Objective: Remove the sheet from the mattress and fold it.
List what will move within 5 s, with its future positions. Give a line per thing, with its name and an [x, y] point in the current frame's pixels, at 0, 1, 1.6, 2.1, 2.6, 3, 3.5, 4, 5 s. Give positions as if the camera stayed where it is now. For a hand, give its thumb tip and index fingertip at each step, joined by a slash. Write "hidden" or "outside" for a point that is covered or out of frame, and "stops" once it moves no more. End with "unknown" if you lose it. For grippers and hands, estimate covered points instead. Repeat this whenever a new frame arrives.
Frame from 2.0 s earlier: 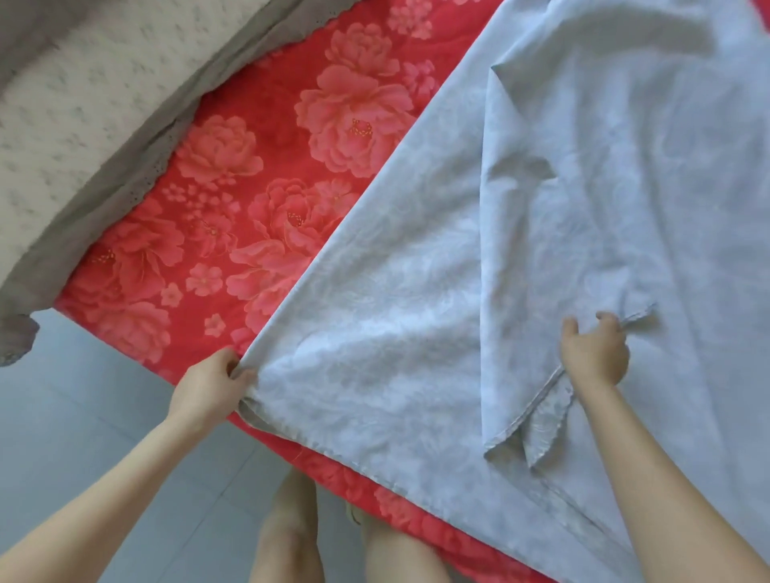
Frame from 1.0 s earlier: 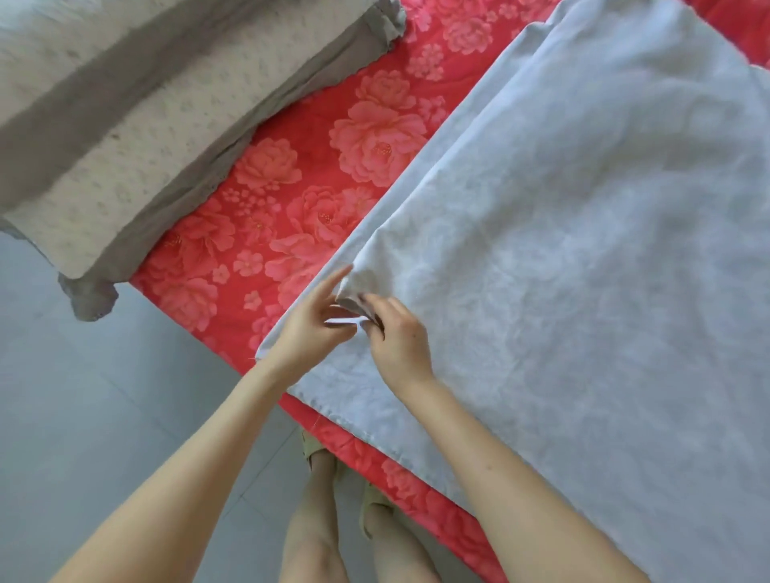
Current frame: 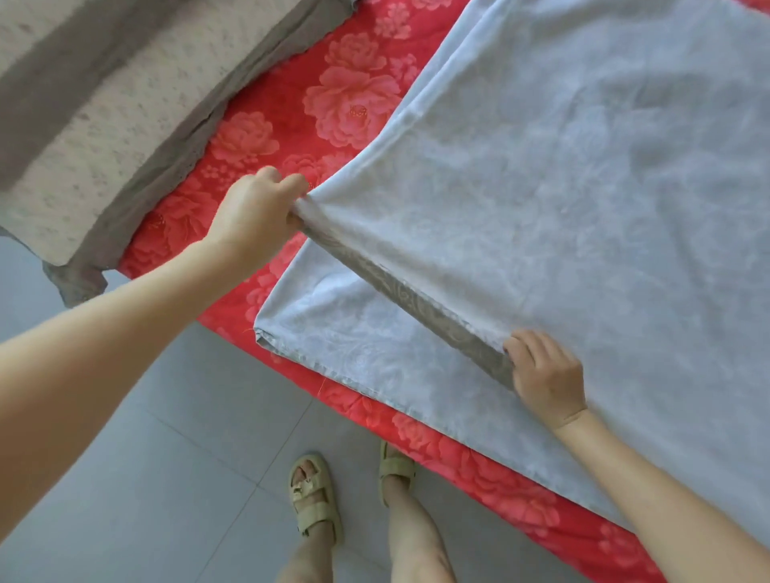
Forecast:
light grey patterned bed sheet: [565, 216] [562, 273] [545, 269] [581, 217] [576, 160] [573, 121] [576, 94] [605, 61] [595, 53]
left hand: [287, 215]/[297, 199] [256, 269]/[283, 273] [258, 334]/[270, 330] [323, 224]/[317, 231] [421, 131]/[405, 135] [453, 40]/[450, 59] outside outside outside
right hand: [524, 336]/[510, 343] [570, 418]/[519, 390] [499, 461]/[487, 444] [503, 257]/[498, 251] [537, 176]/[535, 173] [578, 77]/[610, 51] [559, 79]/[594, 48] [558, 81]/[593, 50] [564, 54]/[596, 50]

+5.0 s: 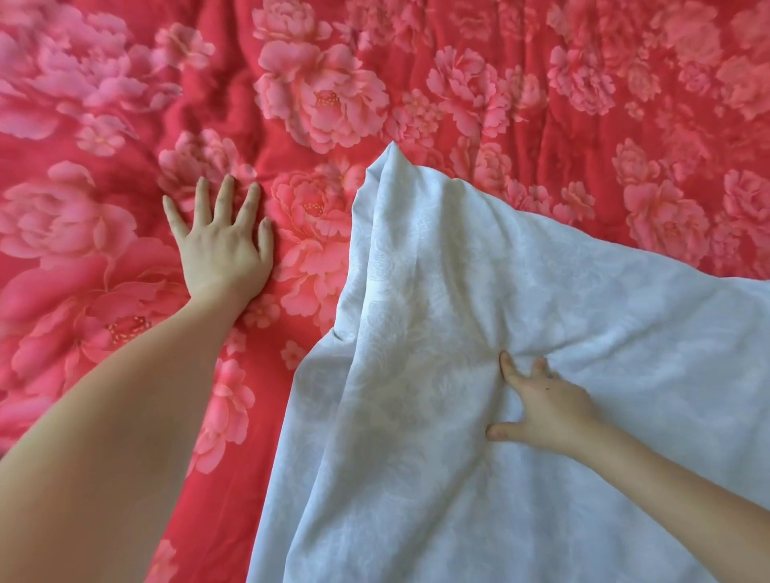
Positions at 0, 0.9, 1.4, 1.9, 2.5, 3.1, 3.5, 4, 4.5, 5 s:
light grey patterned bed sheet: [517, 397] [452, 308] [465, 328] [492, 363] [510, 417] [510, 417] [510, 417] [510, 417] outside outside
left hand: [266, 218]/[251, 188] [262, 222]/[252, 194] [263, 224]/[253, 196] [263, 224]/[255, 194] [259, 220]/[251, 187] [269, 225]/[268, 209] [298, 544]/[278, 559] outside outside outside
right hand: [476, 421]/[509, 355] [386, 96]/[368, 93] [355, 46]/[360, 37] [369, 98]/[374, 106] [526, 405]/[562, 388] [493, 379]/[530, 360] [470, 407]/[500, 374] outside outside outside

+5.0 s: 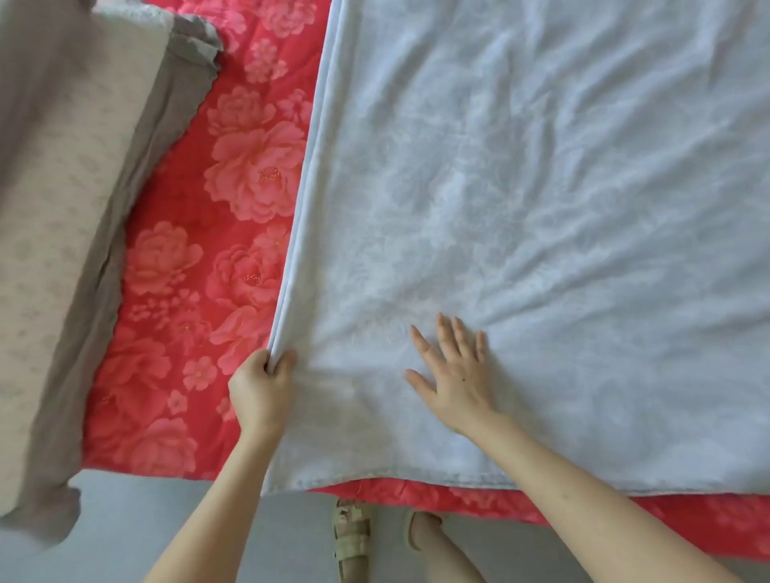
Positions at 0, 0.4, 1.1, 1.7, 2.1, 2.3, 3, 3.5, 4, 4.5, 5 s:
light grey patterned bed sheet: [529, 228] [555, 231] [681, 242] [727, 210] [711, 228] [717, 241] [735, 219] [735, 219] [735, 219] [722, 166] outside
left hand: [284, 355]/[272, 378] [308, 387]/[310, 388] [656, 234]/[668, 228] outside outside outside outside outside outside outside outside
right hand: [405, 361]/[413, 329] [259, 484]/[316, 392] [767, 414]/outside outside outside outside outside outside outside outside outside

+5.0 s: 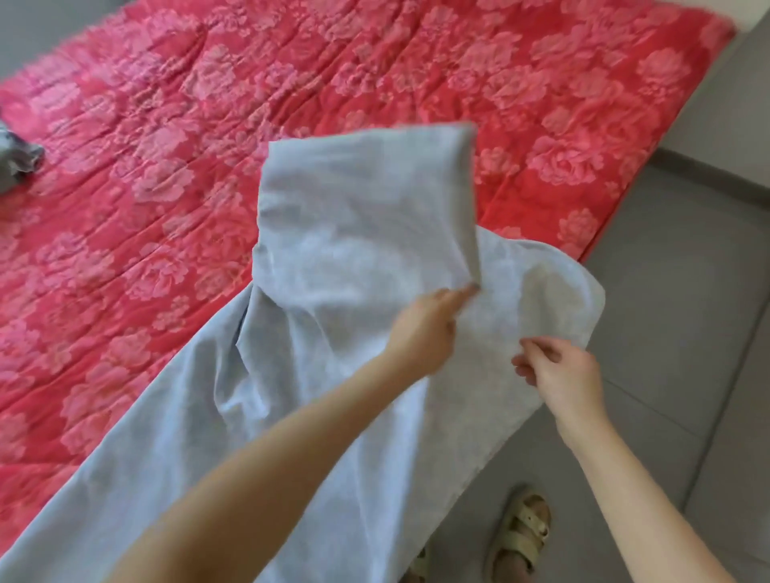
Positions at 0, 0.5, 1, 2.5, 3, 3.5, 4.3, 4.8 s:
light grey patterned bed sheet: [337, 349] [412, 333] [405, 291] [417, 285] [432, 270] [440, 285] [423, 287] [314, 418]
left hand: [447, 319]/[470, 280] [423, 251]/[425, 240] [362, 185]/[376, 179] [376, 150]/[377, 139] [469, 233]/[476, 215] [505, 230]/[512, 212] [580, 254]/[553, 280] [476, 330]/[494, 330]
right hand: [526, 345]/[516, 346] [552, 295]/[559, 301] [505, 234]/[517, 236] [574, 263]/[579, 267] [607, 286]/[629, 290] [580, 285]/[572, 278] [568, 277]/[562, 278] [498, 342]/[508, 343]

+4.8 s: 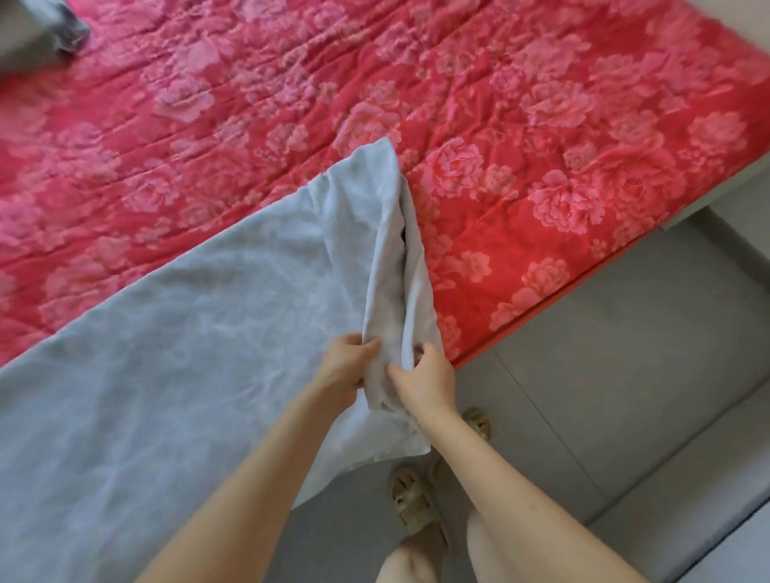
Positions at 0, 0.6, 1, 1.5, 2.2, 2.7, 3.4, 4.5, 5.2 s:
light grey patterned bed sheet: [205, 373] [154, 438] [70, 491] [137, 469] [269, 351] [266, 375] [72, 508] [16, 531] outside
left hand: [375, 345]/[386, 352] [391, 341]/[399, 333] [407, 387]/[376, 365] [458, 354]/[446, 361] [447, 239]/[456, 249] [481, 264]/[481, 265] [432, 354]/[410, 355] outside outside
right hand: [389, 363]/[399, 366] [486, 340]/[474, 339] [411, 331]/[419, 337] [435, 305]/[454, 314] [469, 322]/[473, 311] [541, 317]/[539, 321] [443, 323]/[441, 328] [32, 178]/[44, 137] outside

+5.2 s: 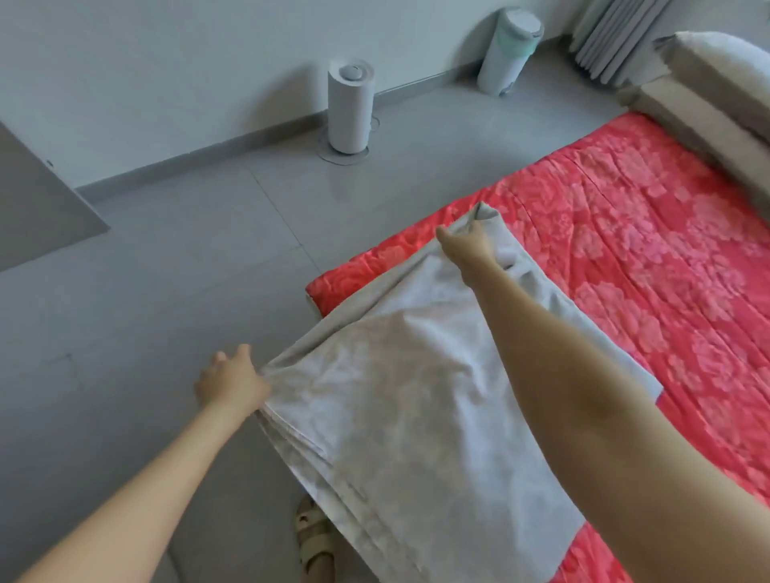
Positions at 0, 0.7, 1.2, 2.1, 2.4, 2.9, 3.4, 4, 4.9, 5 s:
light grey patterned bed sheet: [445, 397] [461, 345] [472, 322] [469, 327] [464, 332] [457, 336] [461, 328] [486, 312] [467, 366] [466, 366]
left hand: [261, 375]/[246, 351] [386, 291]/[381, 294] [391, 277]/[386, 281] [344, 324]/[338, 328] [340, 330]/[329, 346] [333, 339]/[333, 344] [361, 292]/[340, 297] [389, 282]/[377, 290] [448, 284]/[459, 271] [467, 281]/[480, 272]
right hand: [442, 230]/[469, 224] [478, 233]/[465, 222] [478, 201]/[467, 202] [463, 226]/[458, 217] [469, 232]/[467, 229] [469, 233]/[467, 227] [467, 222]/[483, 212] [562, 228]/[565, 232] [603, 334]/[608, 331] [621, 353]/[619, 357]

